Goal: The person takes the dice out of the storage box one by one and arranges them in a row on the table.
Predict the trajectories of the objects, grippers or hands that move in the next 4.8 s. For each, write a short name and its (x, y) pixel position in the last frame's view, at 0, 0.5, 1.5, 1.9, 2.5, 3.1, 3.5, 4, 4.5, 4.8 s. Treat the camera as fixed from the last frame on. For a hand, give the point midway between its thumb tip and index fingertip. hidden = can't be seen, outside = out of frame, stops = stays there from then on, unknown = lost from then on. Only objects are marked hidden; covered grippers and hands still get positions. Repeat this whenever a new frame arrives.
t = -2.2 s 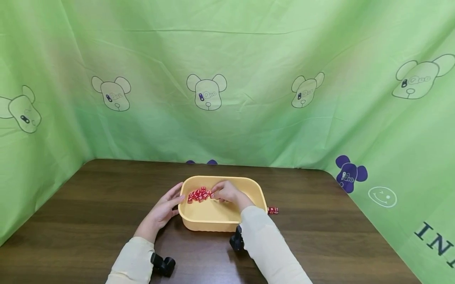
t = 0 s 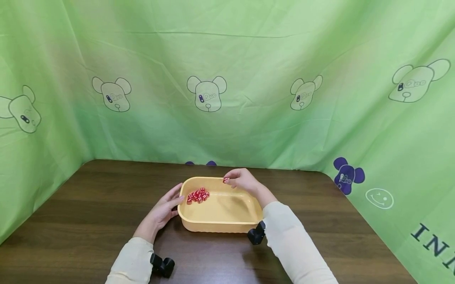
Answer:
red die with white pips: (226, 180) (247, 177) (278, 194) (283, 203) (280, 208) stops
right hand: (236, 181) (258, 178) (290, 196) (295, 203) (292, 209) (290, 211) (292, 207) (292, 194) (285, 188) (275, 183)

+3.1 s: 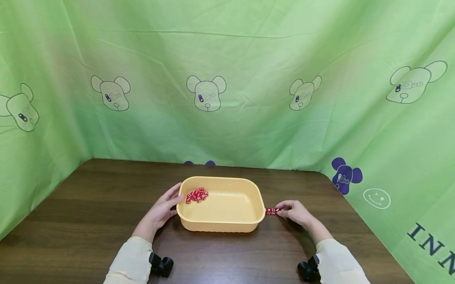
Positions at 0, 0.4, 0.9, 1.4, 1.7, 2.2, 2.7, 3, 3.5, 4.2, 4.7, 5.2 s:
right hand: (288, 211) (290, 207) (291, 194) (283, 188) (273, 183) (259, 179) (242, 178) (233, 179) (218, 184) (215, 191) (215, 194) (216, 196)

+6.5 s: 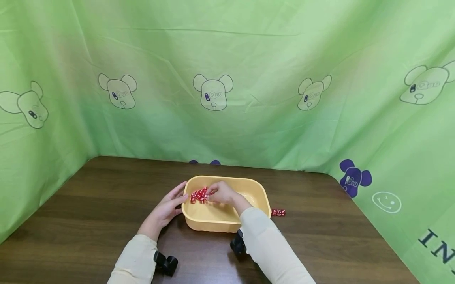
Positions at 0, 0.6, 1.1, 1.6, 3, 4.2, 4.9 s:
red die with white pips: (208, 196) (212, 190) (223, 185) (242, 180) (286, 200) (288, 211) (288, 213)
right hand: (219, 198) (223, 192) (235, 185) (253, 180) (298, 200) (300, 212) (298, 212)

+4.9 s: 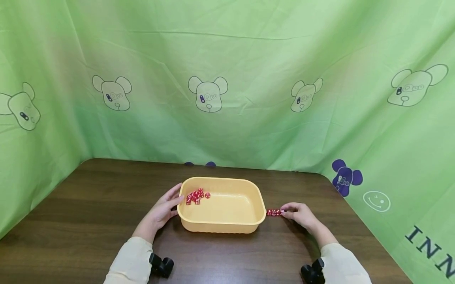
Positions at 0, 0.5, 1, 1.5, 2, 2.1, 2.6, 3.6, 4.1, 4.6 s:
right hand: (293, 211) (294, 209) (296, 194) (287, 180) (269, 174) (264, 173) (238, 178) (212, 192) (210, 197) (209, 202)

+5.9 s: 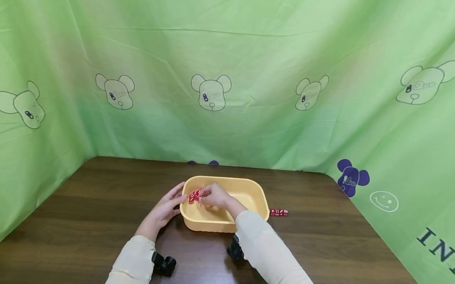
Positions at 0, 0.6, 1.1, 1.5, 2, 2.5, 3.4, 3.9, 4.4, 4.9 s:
red die with white pips: (200, 199) (210, 184) (221, 179) (234, 177) (259, 180) (277, 187) (292, 207) (292, 211) stops
right hand: (212, 200) (220, 185) (231, 180) (245, 178) (269, 180) (288, 187) (304, 206) (303, 210) stops

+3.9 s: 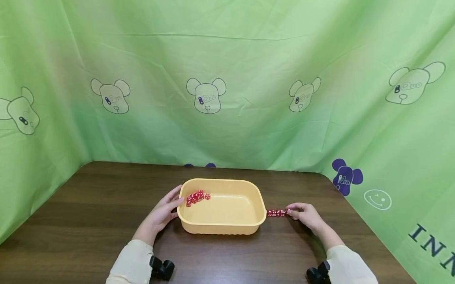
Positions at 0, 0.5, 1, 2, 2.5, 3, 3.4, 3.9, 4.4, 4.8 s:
right hand: (299, 210) (296, 211) (296, 211) (300, 191) (287, 180) (271, 173) (252, 172) (230, 175) (220, 184) (217, 190)

